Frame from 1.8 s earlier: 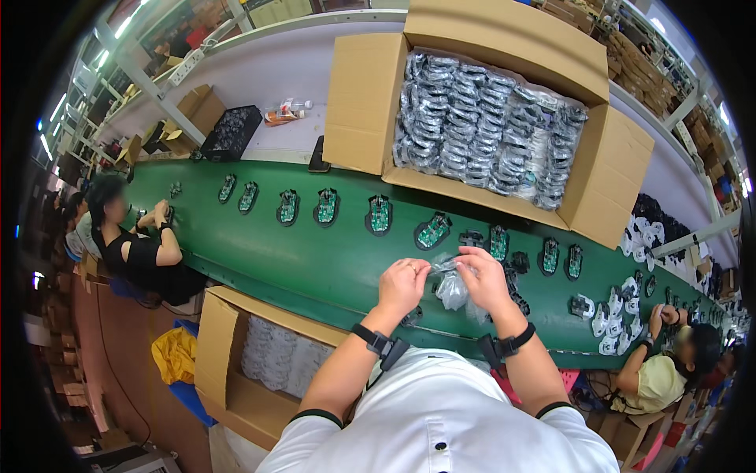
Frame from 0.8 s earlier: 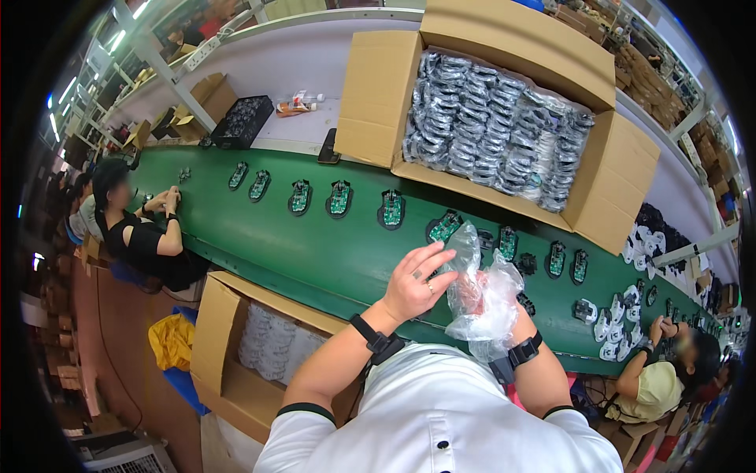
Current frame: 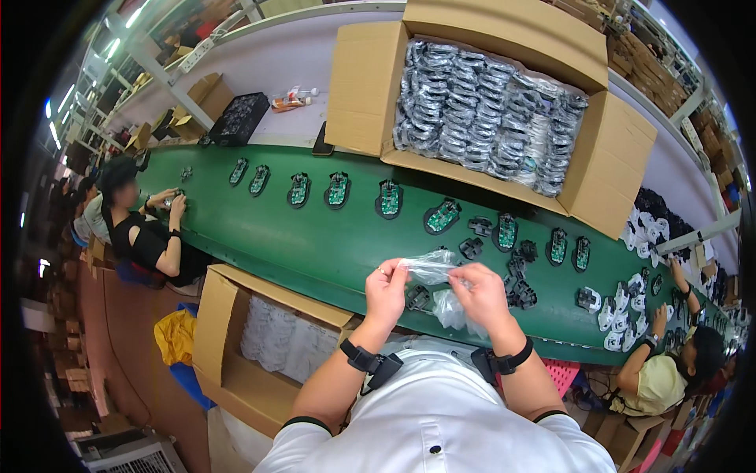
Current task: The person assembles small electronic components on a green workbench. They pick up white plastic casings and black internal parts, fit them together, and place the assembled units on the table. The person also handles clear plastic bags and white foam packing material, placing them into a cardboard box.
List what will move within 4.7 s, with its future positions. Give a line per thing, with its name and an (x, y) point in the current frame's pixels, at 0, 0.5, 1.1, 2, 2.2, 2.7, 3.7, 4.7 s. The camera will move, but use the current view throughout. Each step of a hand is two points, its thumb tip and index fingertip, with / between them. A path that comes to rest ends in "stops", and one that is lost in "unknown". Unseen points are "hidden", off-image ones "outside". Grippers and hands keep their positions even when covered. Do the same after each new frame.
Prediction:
clear plastic bags: (439, 284) (474, 318) (487, 330) (305, 458) (304, 466) hidden hidden hidden
left hand: (406, 264)/(412, 265) (469, 325)/(470, 324) (489, 355)/(479, 354) (324, 472)/(320, 472) (299, 470)/(305, 463) (324, 428)/(313, 422) (329, 449)/(325, 450) (476, 320)/(476, 286)
right hand: (453, 280)/(451, 269) (456, 285)/(445, 289) (487, 318)/(471, 310) (308, 450)/(305, 450) (312, 467)/(310, 468) (323, 460)/(319, 453) (455, 414)/(460, 405) (548, 229)/(549, 217)

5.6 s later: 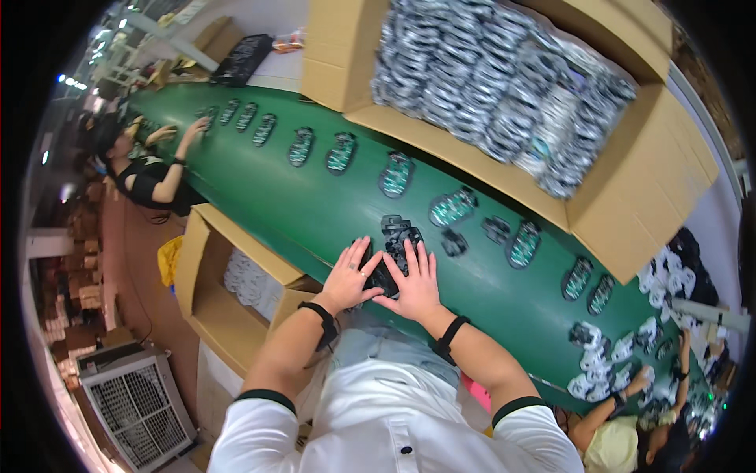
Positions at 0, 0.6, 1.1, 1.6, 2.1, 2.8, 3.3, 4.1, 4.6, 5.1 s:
pile of black plastic parts: (393, 254) (321, 216) stops
stack of white plastic casings: hidden hidden (261, 273) hidden hidden (258, 290) (215, 252) (232, 175) stops
left hand: (380, 291)/(381, 251) (277, 244)/(264, 228) (257, 293)/(247, 301) (270, 281)/(257, 280) (275, 294)/(260, 282) (265, 310)/(246, 302) (209, 281)/(186, 262) (250, 150)/(243, 118) (332, 113)/(331, 90) (307, 169)/(298, 142)
right hand: (379, 298)/(386, 253) (471, 248)/(488, 223) (259, 273)/(255, 256) (289, 260)/(279, 242) (299, 267)/(282, 247) (276, 283)/(256, 267) (248, 259)/(221, 223) (325, 213)/(328, 186) (389, 240)/(405, 221) (387, 350)/(387, 351)

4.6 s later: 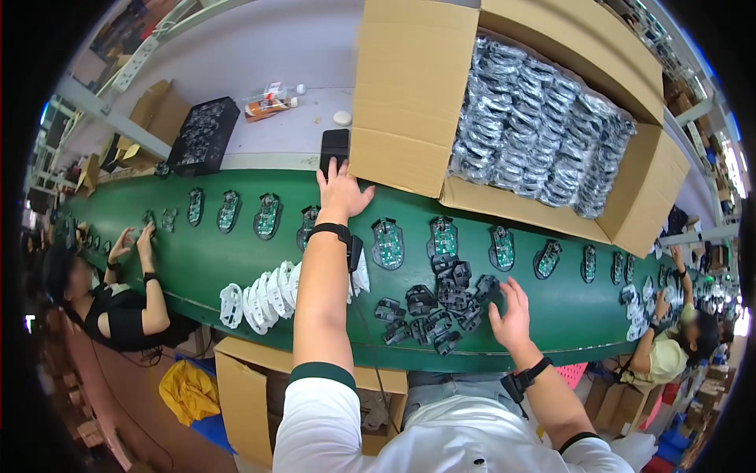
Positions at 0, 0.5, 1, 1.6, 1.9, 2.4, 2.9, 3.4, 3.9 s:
left hand: (370, 187)/(356, 158) (387, 266)/(365, 235) (403, 285)/(392, 254) (363, 212)/(343, 189) (354, 183)/(336, 167) (337, 164)/(317, 152) (350, 158)/(326, 139) (343, 164)/(318, 144) (348, 152)/(314, 136)
right hand: (494, 305)/(504, 283) (525, 390)/(523, 391) (664, 368)/(664, 364) (491, 304)/(495, 277) (490, 307)/(505, 283) (491, 310)/(506, 287) (495, 312)/(510, 291) stops

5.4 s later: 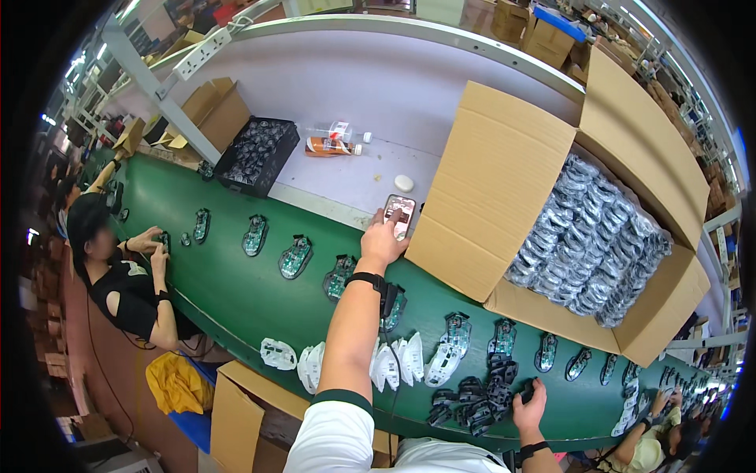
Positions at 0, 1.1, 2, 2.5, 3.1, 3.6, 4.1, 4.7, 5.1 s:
white plastic casing: (444, 362) (444, 362) (519, 424) (550, 456) (551, 461) (561, 426) (577, 431) stops
white plastic casing: hidden hidden hidden hidden hidden hidden (474, 361) (533, 467) outside
black plastic part: (527, 391) hidden (542, 419) (577, 466) (567, 467) (571, 418) (586, 423) stops
left hand: (407, 240)/(398, 211) (449, 374)/(444, 348) (508, 427)/(504, 393) (532, 450)/(536, 417) (534, 434)/(530, 426) (486, 393)/(494, 364) (472, 368)/(470, 349) outside unknown
right hand: (518, 398)/(535, 381) (489, 406)/(508, 380) (516, 409)/(527, 391) (531, 455)/(547, 431) (531, 446)/(533, 429) (564, 398)/(561, 398) (514, 419)/(521, 405) (516, 422)/(527, 404) (516, 423)/(528, 405)

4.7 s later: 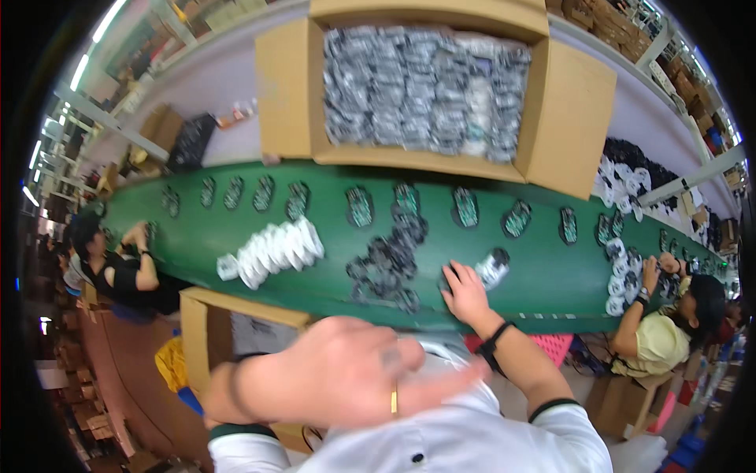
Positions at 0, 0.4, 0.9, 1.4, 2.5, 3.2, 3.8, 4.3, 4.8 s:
white plastic casing: (377, 322) (418, 406) (301, 300) (281, 251) (205, 228) (421, 264) (417, 247) stops
white plastic casing: hidden hidden hidden hidden hidden hidden hidden (313, 236) (353, 260)
black plastic part: (446, 281) (448, 281) (442, 270) (430, 271) (324, 257) (441, 252) (441, 240) stops
black plastic part: hidden hidden hidden hidden hidden hidden (455, 288) (434, 282) (373, 264)
left hand: (423, 385)/(454, 352) outside (382, 337)/(386, 311) (369, 286)/(367, 262) (380, 277)/(381, 260) (357, 250)/(351, 221) (348, 256)/(343, 233) (327, 248)/(317, 223) (367, 278)/(368, 247)
right hand: (448, 294)/(449, 269) (446, 293)/(449, 268) (447, 288)/(451, 263) (434, 289)/(439, 260) (370, 294)/(386, 271) (479, 254)/(483, 258) (448, 308)/(452, 294) (431, 296)/(439, 269) (376, 291)/(385, 249)

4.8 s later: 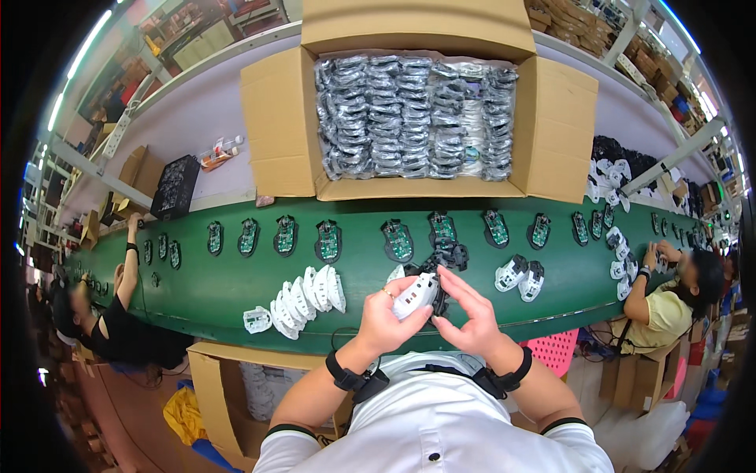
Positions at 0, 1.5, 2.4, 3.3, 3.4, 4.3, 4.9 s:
white plastic casing: (413, 296) (490, 299) stops
white plastic casing: (396, 274) (405, 280) (376, 265) (391, 287) (393, 290) (476, 303) (490, 285)
black plastic part: (438, 296) (490, 286) stops
black plastic part: hidden hidden (413, 276) (420, 293) (419, 300) (479, 288) (493, 271)
left hand: (424, 310)/(418, 280) (415, 295)/(396, 266) (362, 255)/(371, 241) (374, 279)/(399, 265) (393, 293)/(397, 279) (371, 305)/(367, 282) (331, 293)/(323, 275)
right hand: (437, 320)/(442, 279) (501, 283)/(503, 272) (416, 284)/(410, 270) (403, 303)/(409, 281) (404, 306)/(417, 274) (490, 279)/(482, 284) (438, 336)/(453, 293)

